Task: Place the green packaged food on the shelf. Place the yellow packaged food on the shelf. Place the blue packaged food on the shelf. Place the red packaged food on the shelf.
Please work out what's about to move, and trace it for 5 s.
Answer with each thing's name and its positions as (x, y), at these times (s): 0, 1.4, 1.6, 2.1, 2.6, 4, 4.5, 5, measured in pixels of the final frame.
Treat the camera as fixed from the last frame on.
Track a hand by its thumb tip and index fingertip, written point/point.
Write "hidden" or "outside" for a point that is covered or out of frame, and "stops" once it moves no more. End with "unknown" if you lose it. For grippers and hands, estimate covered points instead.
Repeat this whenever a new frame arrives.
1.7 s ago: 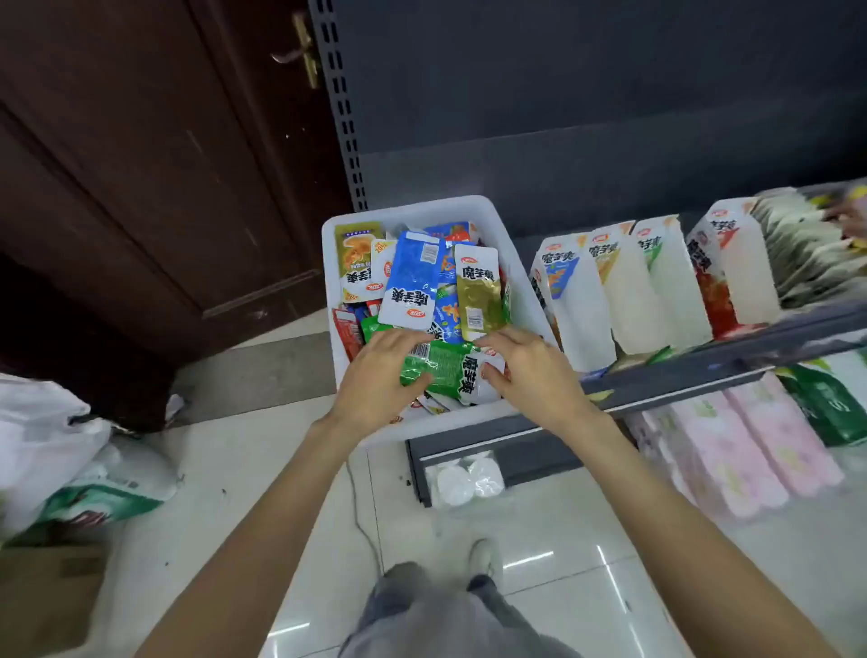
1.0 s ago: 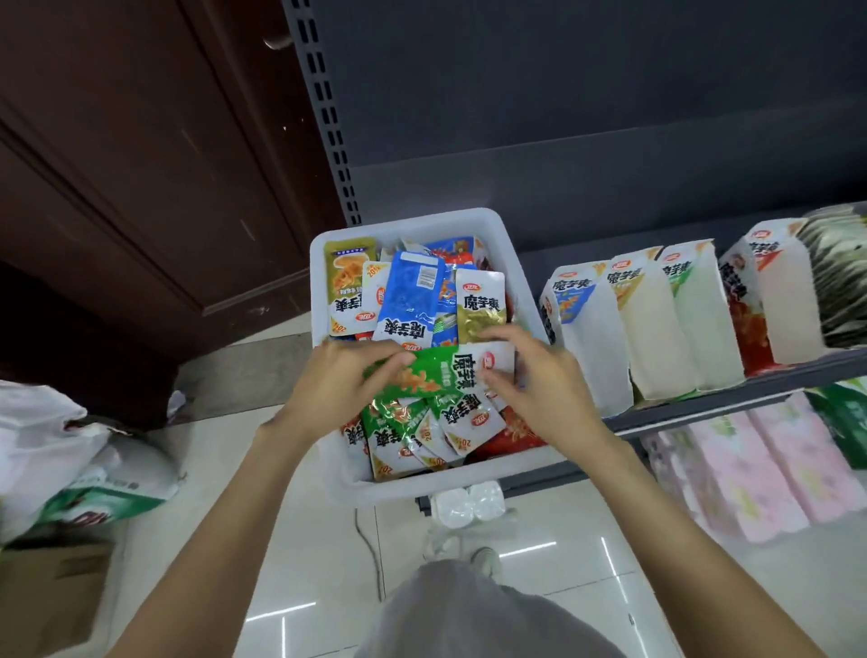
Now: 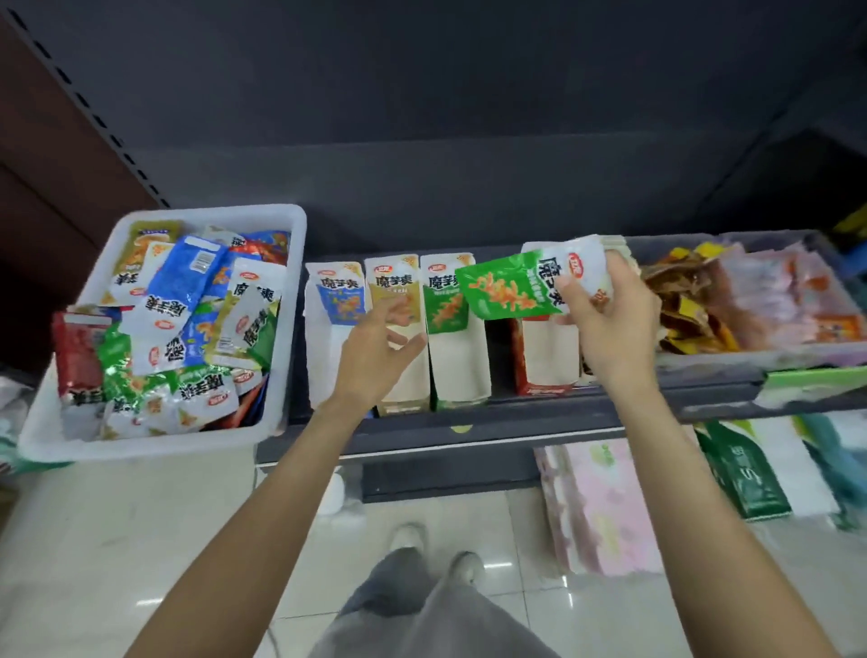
green snack packet: (531, 281) (444, 283) (444, 283) (444, 283) (444, 283) hidden hidden hidden
green snack packet: hidden hidden hidden hidden (257, 278) (455, 306) (449, 300) (428, 308)
left hand: (427, 333)/(409, 300) (440, 327)/(416, 299) (343, 324)/(342, 306) (187, 318)/(179, 296) (231, 302)/(233, 282) (436, 337)/(422, 286) (422, 322)/(416, 288) (250, 334)/(213, 296)
right hand: (565, 272)/(568, 263) (463, 240)/(458, 229) (394, 296)/(384, 293) (240, 320)/(239, 316) (283, 190)/(280, 168) (468, 290)/(465, 276) (457, 267)/(458, 257) (249, 306)/(234, 279)

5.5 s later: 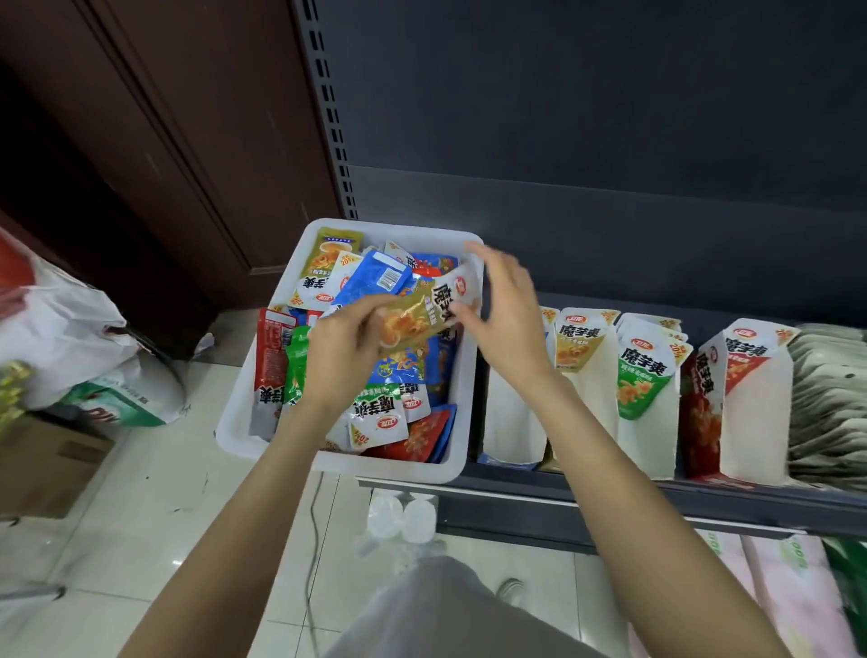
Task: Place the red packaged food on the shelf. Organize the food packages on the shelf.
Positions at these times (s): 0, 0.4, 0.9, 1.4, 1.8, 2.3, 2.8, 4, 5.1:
yellow snack packet: (427, 307) (594, 342) (608, 349) (579, 346) (581, 341) stops
blue snack packet: (396, 368) (396, 368) (396, 368) (396, 368) (396, 368) (378, 357) (451, 325) (520, 348) (520, 348)
blue snack packet: (368, 285) (368, 285) (368, 285) (368, 285) (368, 285) (368, 285) (368, 285) (368, 285) (382, 265)
left hand: (379, 308)/(397, 297) (527, 355)/(537, 342) (574, 342)/(573, 321) (563, 339)/(560, 322) (453, 315)/(455, 307) (374, 373)/(364, 333) (433, 330)/(432, 332) (492, 291)/(490, 290) (325, 291)/(305, 268)
right hand: (454, 303)/(469, 245) (625, 330)/(626, 332) (643, 315)/(637, 312) (606, 316)/(599, 305) (539, 322)/(529, 310) (389, 386)/(389, 327) (448, 375)/(486, 324) (552, 305)/(549, 294) (404, 267)/(405, 278)

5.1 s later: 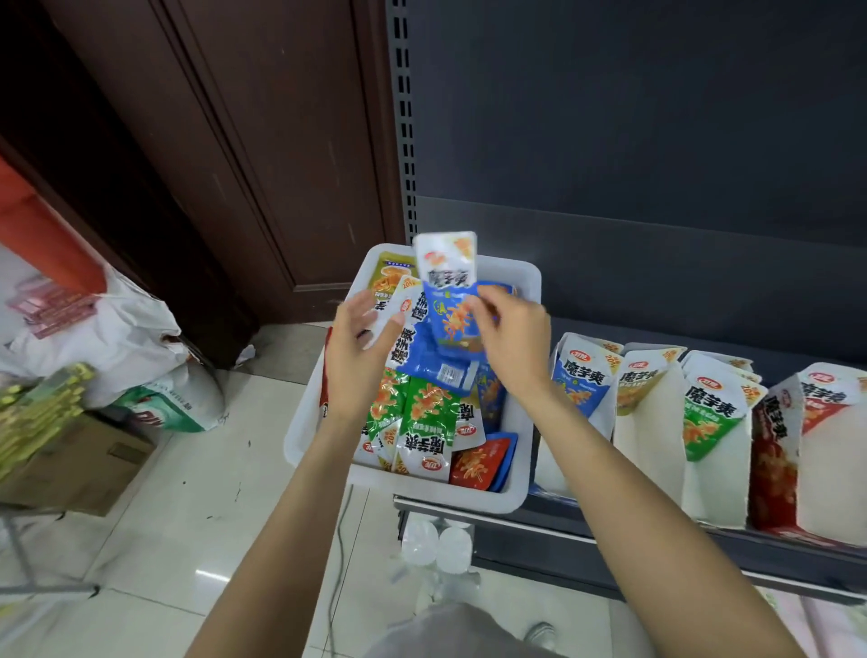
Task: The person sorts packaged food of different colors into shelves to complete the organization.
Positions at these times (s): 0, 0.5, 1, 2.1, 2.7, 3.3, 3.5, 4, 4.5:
blue snack packet: (451, 292) (593, 362) (586, 388) (580, 390) hidden hidden hidden hidden hidden
blue snack packet: (433, 355) (433, 355) (433, 355) (452, 328) (592, 385) (582, 397) stops
green snack packet: (428, 426) (428, 426) (428, 426) (428, 426) (428, 426) (428, 426) (428, 426) (433, 408) (507, 351)
left hand: (398, 315)/(379, 292) (547, 386)/(549, 363) (552, 384)/(549, 348) (418, 363)/(413, 348) (549, 414)/(567, 382) (557, 365)/(557, 347) (515, 362)/(509, 334) (437, 431)/(423, 363) (439, 352)/(439, 343)
right hand: (473, 295)/(472, 305) (632, 336)/(657, 314) (610, 373)/(610, 366) (467, 365)/(466, 335) (634, 367)/(665, 356) (622, 379)/(625, 364) (618, 377)/(610, 367) (437, 397)/(440, 346) (543, 394)/(570, 365)

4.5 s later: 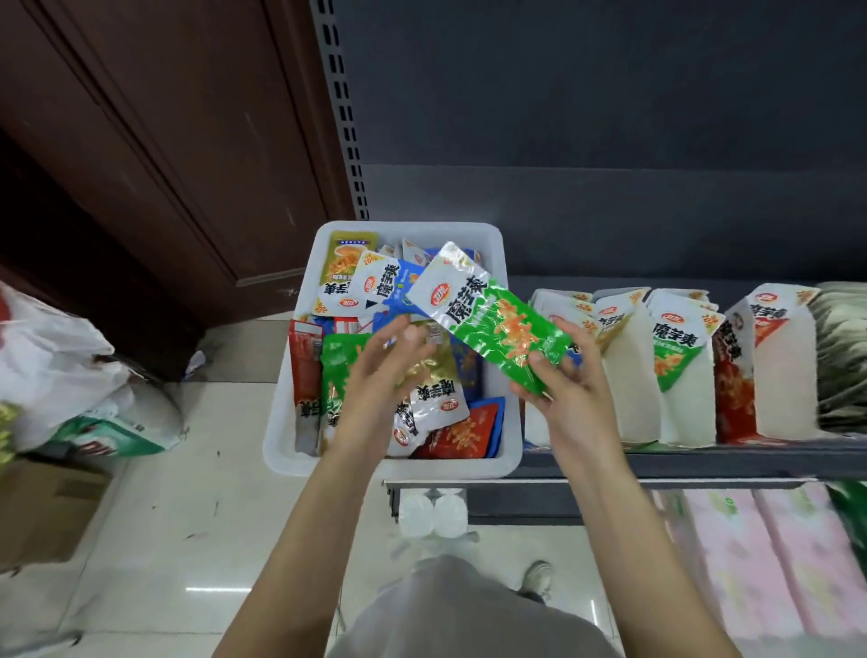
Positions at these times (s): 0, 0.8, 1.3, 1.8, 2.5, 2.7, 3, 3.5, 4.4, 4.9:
green snack packet: (490, 317) (760, 355) (696, 353) (679, 350) (679, 350) (679, 350) (679, 350) (679, 350) hidden hidden
green snack packet: (339, 380) (339, 380) (339, 380) (339, 380) (339, 380) (339, 380) (359, 388) (529, 337) (678, 360) (681, 350)
left hand: (420, 329)/(416, 319) (733, 336)/(718, 331) (679, 320)/(676, 313) (680, 305)/(677, 293) (385, 399)/(366, 354) (392, 384)/(360, 326) (365, 354)/(356, 335) (487, 339)/(471, 317) (669, 373)/(666, 329) (620, 368)/(616, 355)
right hand: (529, 355)/(551, 323) (816, 342)/(805, 338) (725, 332)/(726, 332) (733, 333)/(743, 313) (415, 395)/(414, 341) (409, 399)/(410, 343) (406, 399)/(410, 341) (565, 327)/(567, 311) (703, 337)/(697, 323) (669, 360)/(661, 347)

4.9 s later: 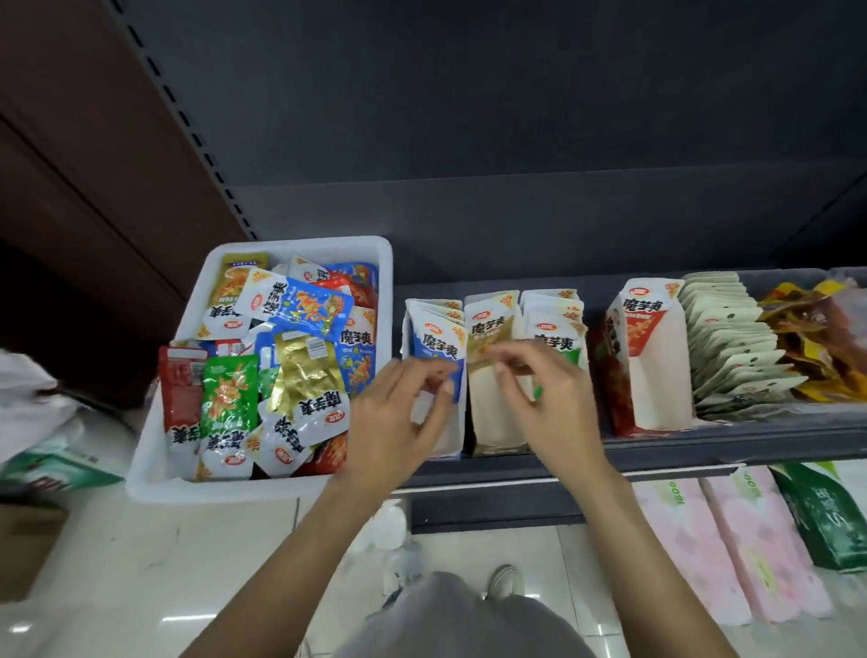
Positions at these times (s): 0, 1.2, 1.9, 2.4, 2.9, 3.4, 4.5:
green snack packet: (228, 414) (203, 368) (584, 371) (552, 369) (548, 360) stops
yellow snack packet: (310, 385) (310, 385) (310, 385) (310, 385) (310, 385) (305, 379) (469, 369)
left hand: (443, 375)/(447, 362) (212, 349)/(208, 316) (504, 379)/(512, 358) (539, 399)/(530, 339) (476, 376)/(482, 358) (274, 421)/(289, 372) (431, 382)/(434, 366)
right hand: (499, 363)/(490, 351) (244, 407)/(265, 359) (621, 367)/(626, 358) (571, 351)/(570, 335) (551, 352)/(547, 340) (306, 444)/(303, 378) (490, 355)/(493, 343)

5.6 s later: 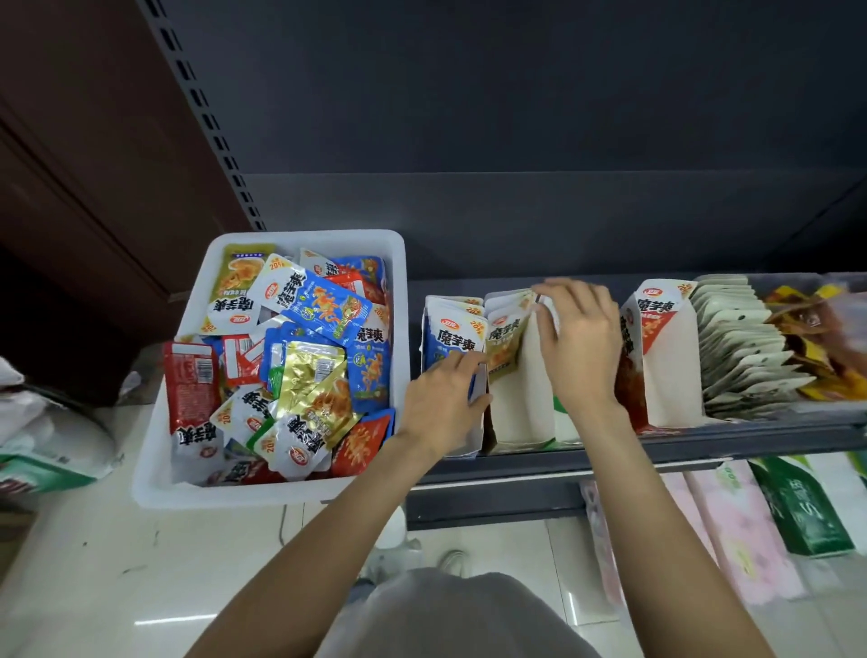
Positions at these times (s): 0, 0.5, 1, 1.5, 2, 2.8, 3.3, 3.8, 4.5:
yellow snack packet: (308, 404) (310, 389) (306, 339) (463, 375) (534, 347) (506, 344) stops
yellow snack packet: hidden hidden (307, 409) (307, 409) (307, 409) (307, 409) (299, 408) (266, 363) (549, 353)
left hand: (491, 387)/(485, 353) (317, 420)/(299, 381) (238, 339)/(208, 301) (431, 399)/(437, 370) (487, 387)/(482, 350) (337, 368)/(333, 358) (302, 404)/(286, 365) (251, 348)/(272, 348) (497, 364)/(487, 356)
right hand: (548, 304)/(542, 288) (350, 397)/(329, 374) (319, 338)/(320, 339) (490, 346)/(521, 305) (563, 318)/(561, 311) (405, 373)/(395, 367) (326, 423)/(304, 360) (291, 386)/(275, 345) (577, 350)/(589, 321)

